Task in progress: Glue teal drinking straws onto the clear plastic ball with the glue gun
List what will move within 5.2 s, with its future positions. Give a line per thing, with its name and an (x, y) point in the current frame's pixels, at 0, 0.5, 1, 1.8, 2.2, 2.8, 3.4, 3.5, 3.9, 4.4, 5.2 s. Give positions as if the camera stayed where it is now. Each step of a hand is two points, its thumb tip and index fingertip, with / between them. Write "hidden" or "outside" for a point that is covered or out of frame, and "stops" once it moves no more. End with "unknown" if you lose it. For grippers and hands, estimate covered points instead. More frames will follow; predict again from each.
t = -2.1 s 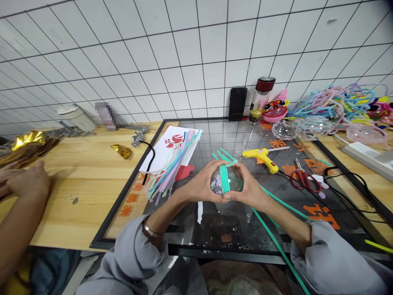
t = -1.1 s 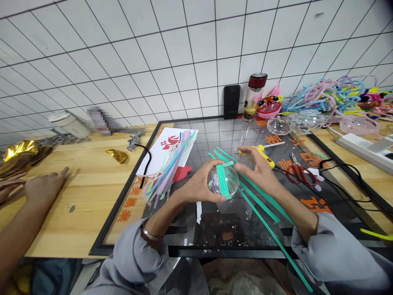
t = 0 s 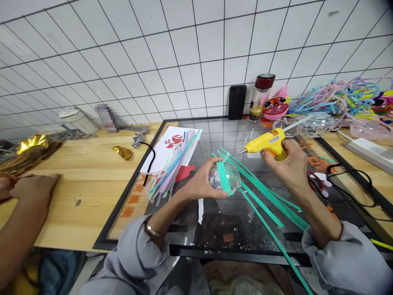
yellow hot glue gun: (266, 143) (256, 151) stops
right hand: (264, 151)/(271, 150) (256, 159)/(262, 155) (256, 159)/(263, 157) (257, 160)/(264, 160) (258, 159)/(267, 163) (259, 159)/(271, 165) stops

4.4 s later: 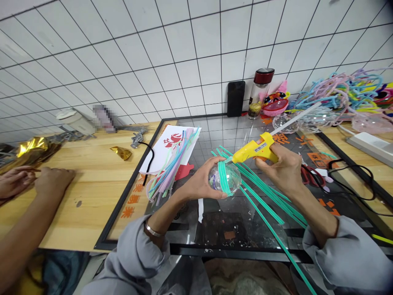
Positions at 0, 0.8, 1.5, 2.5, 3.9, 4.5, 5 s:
right hand: (259, 156)/(271, 163) (260, 156)/(272, 163) (260, 156)/(271, 162) (261, 156)/(270, 162) (261, 155)/(273, 162) (263, 154)/(275, 162) (265, 150)/(274, 156)

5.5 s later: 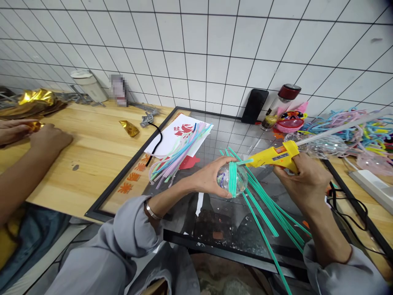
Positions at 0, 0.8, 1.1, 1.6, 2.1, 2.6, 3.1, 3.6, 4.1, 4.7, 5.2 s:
yellow hot glue gun: (276, 156) (276, 156) (275, 156) (275, 156) (277, 156) (276, 154) (263, 154) (264, 156) (268, 156) stops
right hand: (279, 162)/(287, 172) (279, 163)/(288, 172) (278, 163)/(286, 172) (277, 162)/(287, 173) (279, 163)/(290, 173) (273, 163)/(285, 169) (261, 159)/(265, 162) (258, 155)/(258, 151) (247, 165)/(241, 165) (245, 166)/(242, 167) (245, 166)/(242, 168)

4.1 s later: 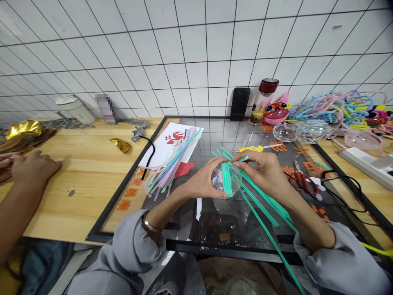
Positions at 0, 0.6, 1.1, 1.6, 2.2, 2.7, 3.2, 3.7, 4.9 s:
right hand: (235, 162)/(231, 163) (234, 163)/(233, 165) (235, 164)/(232, 166) (233, 165)/(232, 168) (232, 166)/(231, 168) (232, 165)/(230, 167) (232, 166)/(230, 168) (234, 173)/(233, 167) (256, 152)/(264, 152)

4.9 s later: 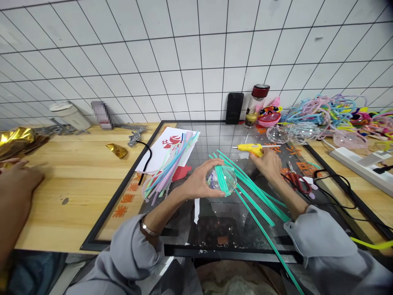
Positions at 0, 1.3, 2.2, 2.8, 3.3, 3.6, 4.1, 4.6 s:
right hand: (252, 154)/(259, 154) (252, 160)/(259, 163) (253, 160)/(260, 165) (253, 160)/(260, 164) (254, 160)/(261, 165) (254, 160)/(259, 165) (253, 157)/(263, 162) (255, 158)/(262, 156)

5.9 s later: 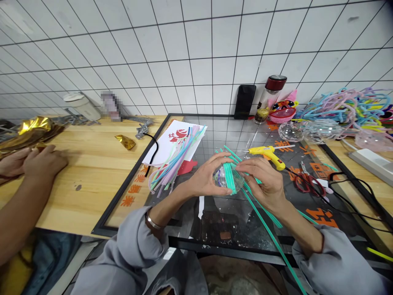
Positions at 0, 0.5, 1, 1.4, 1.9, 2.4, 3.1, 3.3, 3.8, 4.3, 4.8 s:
left hand: (233, 196)/(237, 163) (232, 195)/(237, 163) (231, 194)/(235, 163) (232, 194)/(236, 164) (232, 193)/(234, 166) (232, 192)/(234, 168) (232, 193)/(235, 168) (232, 193)/(235, 167) (232, 195)/(235, 169) (232, 196)/(232, 166) (230, 189)/(227, 160)
right hand: (244, 173)/(234, 172) (244, 174)/(236, 174) (243, 175)/(236, 176) (243, 176)/(236, 178) (243, 177)/(235, 178) (243, 178)/(234, 178) (244, 177)/(233, 179) (244, 177)/(234, 179) (243, 178)/(233, 179) (242, 177)/(233, 176) (259, 157)/(273, 155)

